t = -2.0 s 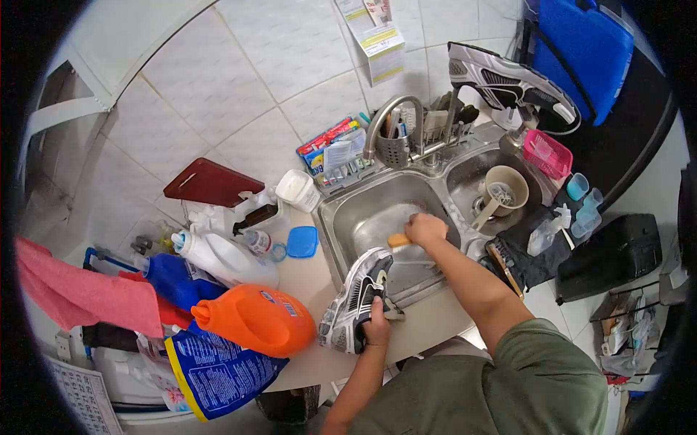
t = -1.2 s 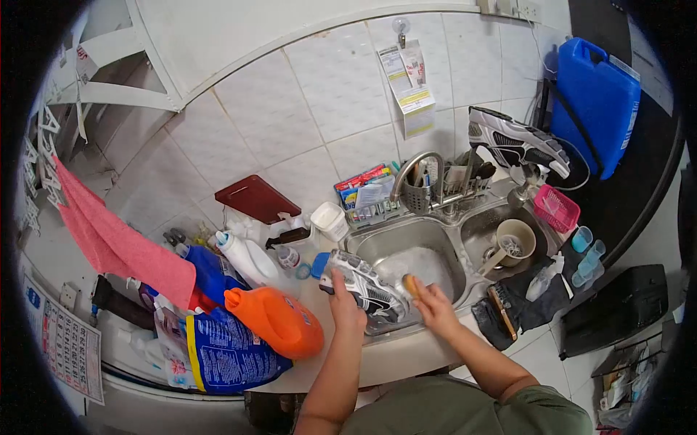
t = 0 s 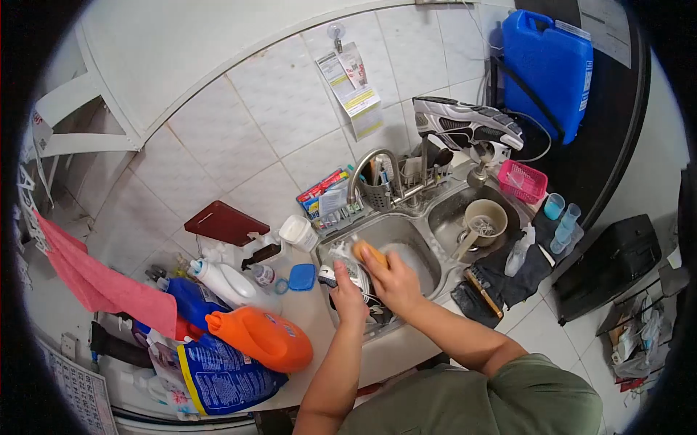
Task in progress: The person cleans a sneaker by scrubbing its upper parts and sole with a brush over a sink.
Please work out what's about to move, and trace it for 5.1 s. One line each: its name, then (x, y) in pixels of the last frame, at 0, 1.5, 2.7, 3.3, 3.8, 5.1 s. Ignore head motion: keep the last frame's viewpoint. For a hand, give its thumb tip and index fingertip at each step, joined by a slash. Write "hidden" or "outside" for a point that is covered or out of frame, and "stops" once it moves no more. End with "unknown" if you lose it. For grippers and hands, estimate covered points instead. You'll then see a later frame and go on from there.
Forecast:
white, gray and black sneaker: (355, 283) (349, 284) (365, 305) (399, 310) (375, 312) (365, 326)
wooden scrub brush: (370, 256) (357, 263) (391, 279) (407, 271) (384, 324) (399, 271)
left hand: (335, 265)/(347, 261) (332, 273)/(341, 265) (369, 281)/(376, 279) (392, 310)/(391, 303) (366, 316)/(370, 322) (354, 348)/(360, 341)
right hand: (374, 274)/(362, 251) (362, 279)/(349, 259) (401, 307)/(396, 279) (405, 280)/(408, 260) (395, 331)/(385, 318) (404, 287)/(392, 274)

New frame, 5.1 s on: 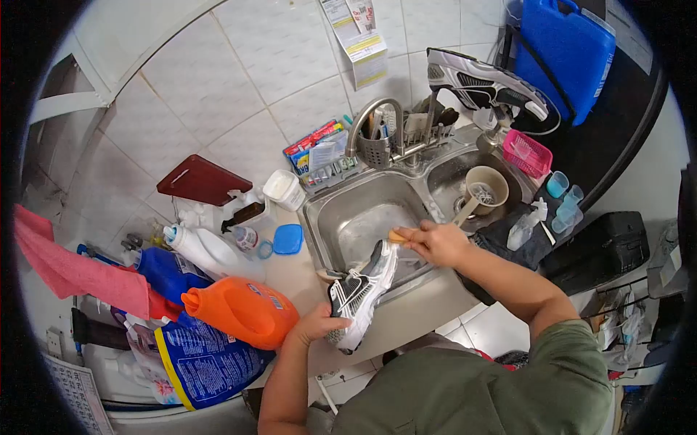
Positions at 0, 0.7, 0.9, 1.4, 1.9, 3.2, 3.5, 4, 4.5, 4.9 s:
white, gray and black sneaker: (360, 297) (364, 294) (365, 293) (363, 294) (366, 299) (359, 294) (357, 293) (363, 281) (369, 278) (368, 250)
wooden scrub brush: (402, 237) (403, 247) (410, 215) (401, 263) (393, 276) (399, 257) (384, 276) (375, 294) (379, 304) (409, 270)
left hand: (350, 323)/(355, 314) (347, 324)/(351, 314) (348, 323)/(353, 313) (346, 321)/(350, 306) (352, 317)/(354, 302) (351, 314)/(356, 304) (348, 313)/(355, 300) (356, 284)/(361, 287) (363, 278)/(367, 282) (365, 241)/(364, 237)
right hand: (408, 256)/(394, 241) (413, 256)/(400, 243) (413, 227)/(408, 212) (409, 273)/(397, 257) (405, 282)/(396, 264) (405, 272)/(398, 252) (394, 282)/(384, 264) (385, 305)/(375, 289) (393, 315)/(379, 302) (415, 287)/(413, 265)

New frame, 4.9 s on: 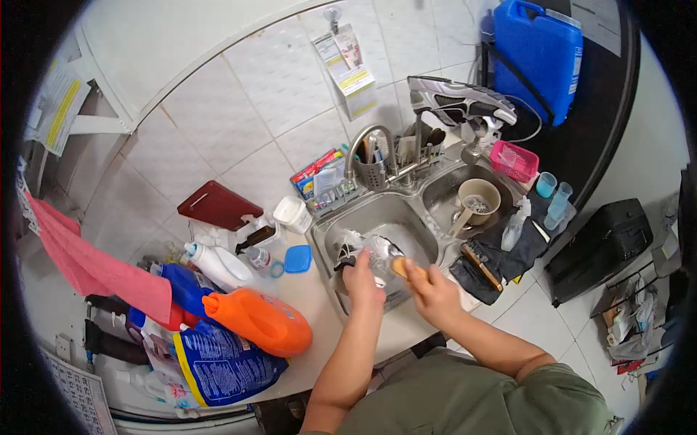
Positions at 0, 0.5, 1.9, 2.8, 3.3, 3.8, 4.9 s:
white, gray and black sneaker: (369, 258) (379, 259) (373, 296) (374, 292) (382, 293) (381, 296) (388, 289)
wooden scrub brush: (404, 269) (420, 269) (388, 282) (366, 320) (371, 318) (388, 311) (393, 307)
left hand: (365, 250)/(365, 247) (359, 248)/(366, 243) (350, 300)/(364, 291) (352, 303)/(365, 301) (360, 301)/(372, 297) (361, 303)/(370, 298) (370, 292)/(381, 289)
right hand: (411, 285)/(406, 262) (422, 286)/(416, 263) (394, 296)/(386, 281) (362, 297)/(367, 300) (364, 300)/(366, 302) (388, 291)/(394, 301) (382, 293)/(388, 293)

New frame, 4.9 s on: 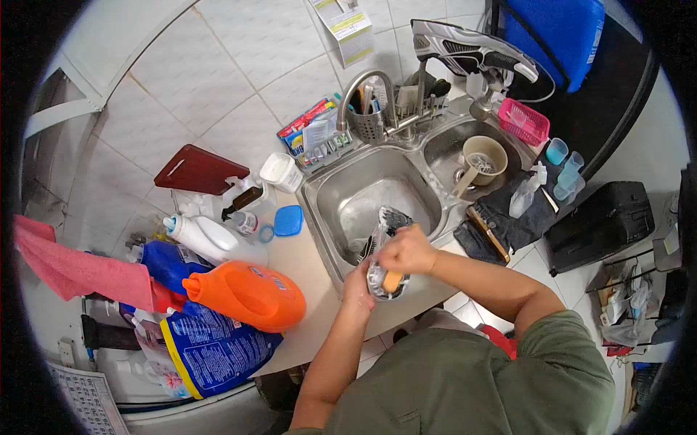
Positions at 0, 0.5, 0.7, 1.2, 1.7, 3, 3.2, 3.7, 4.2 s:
white, gray and black sneaker: (387, 253) (387, 253) (388, 254) (387, 254) (387, 255) (392, 255) (387, 258) (386, 259) (350, 226)
wooden scrub brush: (393, 277) (392, 272) (390, 278) (394, 270) (389, 276) (409, 249) (404, 239) (398, 245) (428, 211)
left hand: (367, 257)/(379, 253) (368, 259)/(380, 256) (368, 258)/(380, 256) (367, 257)/(380, 256) (367, 258)/(380, 255) (369, 258)/(381, 255) (370, 259)/(383, 257) (368, 257)/(381, 256) (323, 244)/(350, 228)
right hand: (381, 261)/(387, 261) (381, 255)/(389, 256) (379, 259)/(389, 262) (386, 251)/(393, 254) (379, 261)/(387, 260) (400, 240)/(405, 243) (401, 220)/(408, 229) (391, 233)/(397, 238) (435, 186)/(417, 207)

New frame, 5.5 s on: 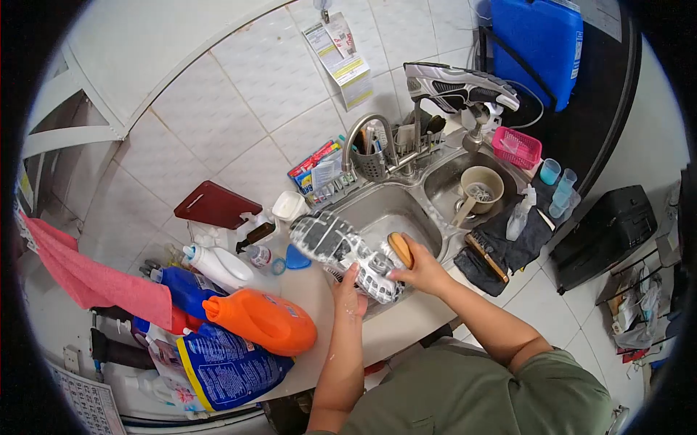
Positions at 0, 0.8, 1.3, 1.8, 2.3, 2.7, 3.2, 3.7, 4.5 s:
white, gray and black sneaker: (346, 256) (339, 268) (342, 270) (344, 264) (349, 269) (355, 269) (381, 263) (388, 262) (392, 270)
wooden scrub brush: (400, 250) (385, 277) (390, 254) (376, 267) (396, 252) (413, 262) (409, 249) (401, 260) (414, 248)
left hand: (354, 266)/(350, 255) (360, 275)/(349, 269) (350, 274)/(347, 270) (356, 273)/(353, 269) (356, 275)/(352, 269) (337, 275)/(354, 265) (367, 263)/(377, 264) (372, 260)/(383, 259) (375, 262)/(386, 266)
right hand: (392, 267)/(403, 234) (390, 284)/(384, 261) (389, 273)/(383, 253) (389, 275)/(380, 260) (398, 263)/(391, 242) (410, 239)/(410, 243) (411, 230)/(416, 236) (403, 239)/(407, 247) (413, 232)/(417, 242)

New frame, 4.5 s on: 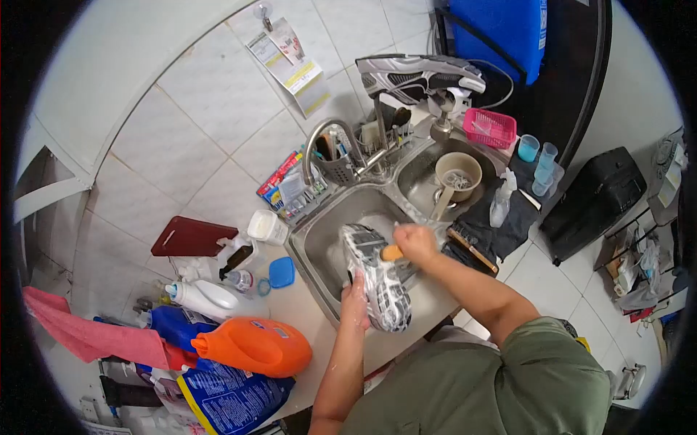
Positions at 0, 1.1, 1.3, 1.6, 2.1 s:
white, gray and black sneaker: (375, 277) (374, 278) (375, 278) (376, 278) (386, 301)
wooden scrub brush: (393, 252) (390, 258) (388, 257) (381, 270) (382, 293)
left hand: (355, 272)/(368, 274) (357, 271)/(369, 270) (358, 272)/(368, 270) (359, 271)/(369, 270) (371, 281)/(384, 287)
right hand: (390, 236)/(396, 245) (392, 239)/(397, 251) (390, 235)/(395, 246) (381, 249)/(385, 255) (373, 262)/(381, 263)

